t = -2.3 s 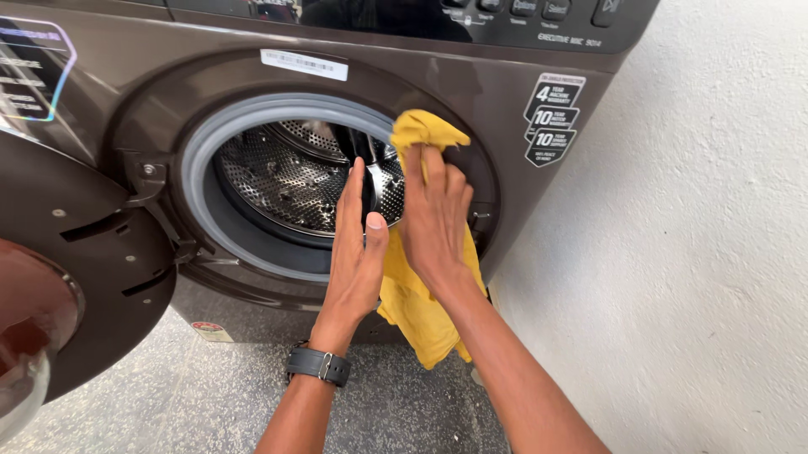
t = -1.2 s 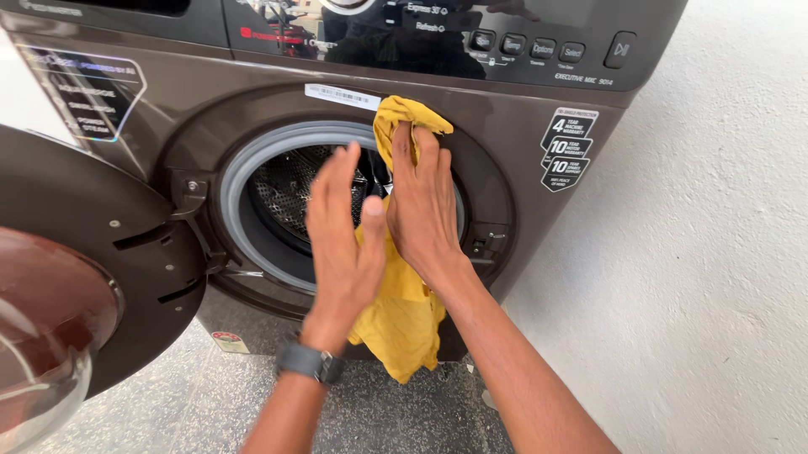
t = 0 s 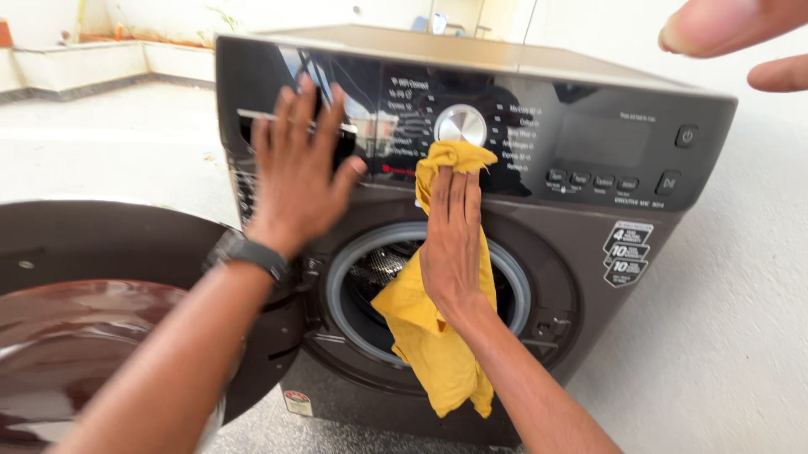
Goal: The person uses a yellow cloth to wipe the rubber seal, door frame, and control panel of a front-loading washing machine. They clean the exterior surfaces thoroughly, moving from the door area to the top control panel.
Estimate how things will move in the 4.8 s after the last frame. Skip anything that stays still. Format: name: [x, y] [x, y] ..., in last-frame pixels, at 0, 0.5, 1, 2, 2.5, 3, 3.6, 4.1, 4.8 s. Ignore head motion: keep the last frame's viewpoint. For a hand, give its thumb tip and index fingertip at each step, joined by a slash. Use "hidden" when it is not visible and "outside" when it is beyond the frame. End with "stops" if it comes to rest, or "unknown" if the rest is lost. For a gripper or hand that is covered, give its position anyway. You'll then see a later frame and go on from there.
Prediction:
yellow cloth: [429, 296] [353, 265] [257, 187] [270, 204] [295, 212] [299, 206] [283, 206] [296, 208] [306, 203]
left hand: [361, 163]/[335, 89] [322, 148]/[332, 157] [291, 67]/[248, 7] [310, 68]/outside [254, 44]/outside [244, 23]/outside [294, 73]/[275, 6] [295, 85]/[267, 19] [272, 54]/[200, 1]
right hand: [449, 234]/[448, 165] [348, 196]/[334, 133] [362, 105]/[397, 18] [312, 77]/[355, 21] [337, 35]/[376, 23] [353, 20]/[375, 36] [351, 25]/[378, 39] [350, 23]/[378, 36] [348, 21]/[374, 34]

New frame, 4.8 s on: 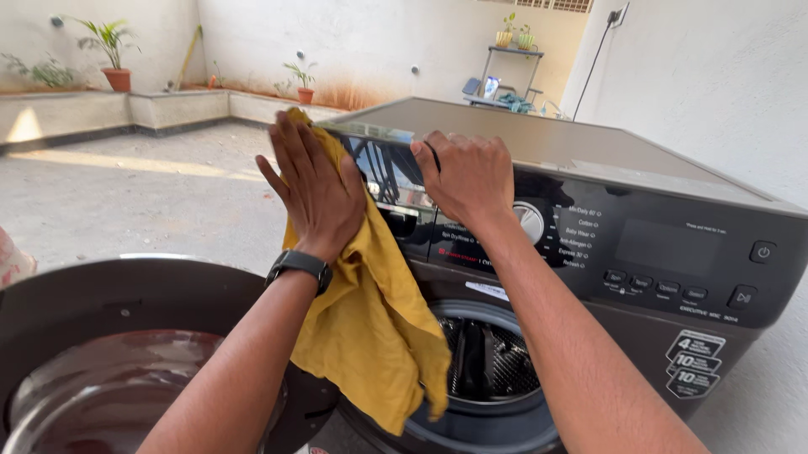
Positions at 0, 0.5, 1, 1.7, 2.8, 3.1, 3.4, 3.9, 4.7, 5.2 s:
yellow cloth: [360, 284] [359, 288] [361, 284] [371, 292] [370, 303] [369, 295] [354, 295] [340, 284] [339, 261] [347, 280]
left hand: [349, 161]/[300, 122] [397, 196]/[397, 141] [400, 173]/[400, 133] [311, 152]/[291, 139] [400, 215]/[379, 159] [395, 204]/[363, 153] [357, 195]/[340, 155] [337, 173]/[307, 139] [342, 149]/[334, 128] [342, 182]/[315, 144]
right hand: [415, 145]/[434, 151] [417, 144]/[436, 153] [419, 146]/[439, 155] [420, 168]/[445, 141] [422, 231]/[472, 146] [419, 224]/[473, 149] stops

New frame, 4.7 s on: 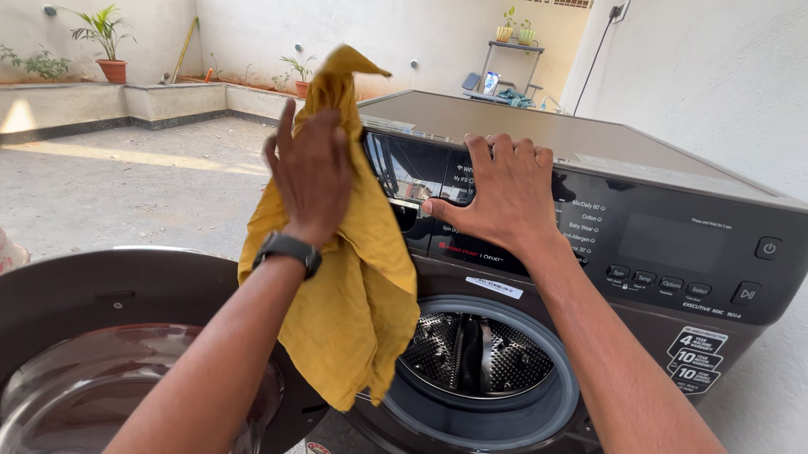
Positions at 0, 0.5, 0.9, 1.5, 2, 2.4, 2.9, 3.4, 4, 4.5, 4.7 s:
yellow cloth: [338, 252] [347, 272] [344, 274] [349, 260] [350, 262] [336, 263] [346, 255] [348, 244] [355, 246] [354, 250] [346, 257]
left hand: [342, 136]/[334, 115] [341, 172]/[314, 131] [338, 176]/[312, 134] [346, 148]/[318, 106] [344, 164]/[326, 123] [356, 183]/[343, 128] [341, 142]/[317, 108] [373, 134]/[361, 114] [361, 129]/[329, 108] [372, 148]/[351, 116] [388, 159]/[373, 117]
right hand: [423, 209]/[478, 141] [423, 209]/[479, 142] [425, 209]/[480, 142] [382, 155]/[428, 124] [377, 162]/[432, 127] [378, 159]/[430, 130] [374, 164]/[429, 125] [375, 165]/[431, 132] [377, 161]/[431, 129] [378, 163]/[430, 129] [382, 157]/[430, 137]

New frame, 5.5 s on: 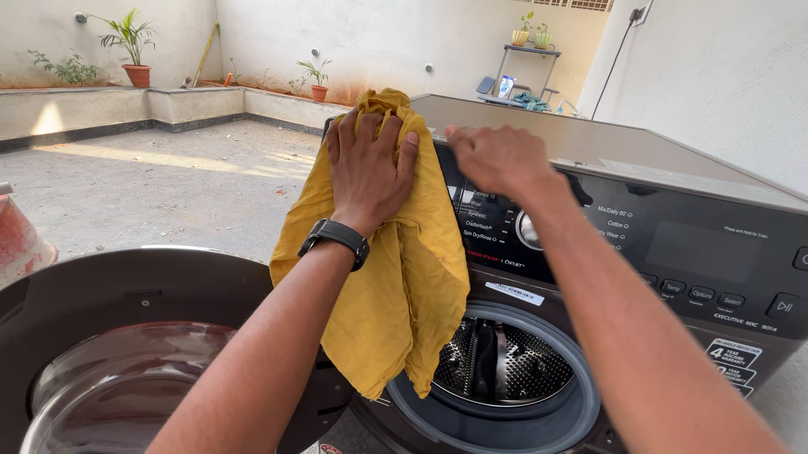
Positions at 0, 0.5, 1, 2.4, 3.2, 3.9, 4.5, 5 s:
left hand: [413, 139]/[397, 120] [440, 159]/[437, 129] [432, 148]/[426, 126] [444, 152]/[431, 123] [442, 145]/[433, 123] [440, 170]/[426, 118] [430, 204]/[431, 164] [443, 206]/[445, 157]
right hand: [454, 128]/[457, 139] [479, 125]/[479, 131] [481, 124]/[483, 139] [482, 124]/[489, 147] stops

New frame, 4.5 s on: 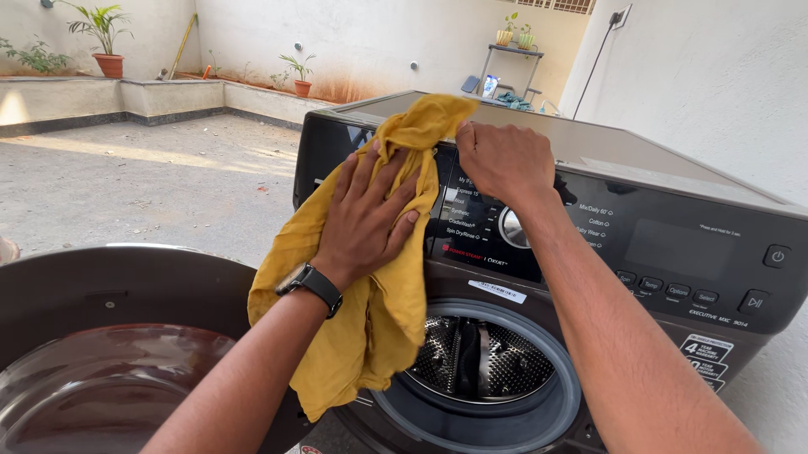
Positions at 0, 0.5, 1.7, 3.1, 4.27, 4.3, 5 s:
yellow cloth: [351, 265] [359, 269] [367, 271] [362, 269] [364, 262] [366, 262] [345, 270]
left hand: [415, 209]/[416, 167] [428, 211]/[430, 161] [424, 216]/[428, 165] [425, 212]/[430, 168] [403, 187]/[377, 135] [406, 186]/[378, 133] [403, 201]/[405, 163]

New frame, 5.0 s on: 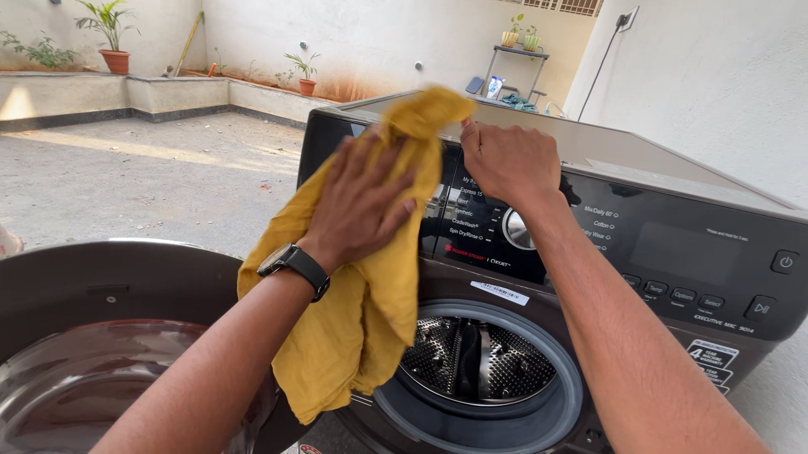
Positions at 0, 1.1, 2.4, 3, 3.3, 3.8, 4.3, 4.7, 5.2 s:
yellow cloth: [350, 265] [401, 253] [395, 251] [374, 255] [377, 253] [404, 249] [415, 250] [386, 248] [378, 252]
left hand: [410, 197]/[413, 159] [422, 134]/[392, 117] [445, 141]/[403, 111] [414, 135]/[391, 119] [430, 143]/[395, 117] [413, 122]/[396, 109] [433, 124]/[405, 111] [452, 160]/[422, 120] [445, 185]/[435, 130]
right hand: [471, 124]/[489, 165] [475, 123]/[493, 166] [478, 124]/[488, 159] [476, 123]/[490, 163] [475, 124]/[494, 164] [463, 123]/[475, 146] stops

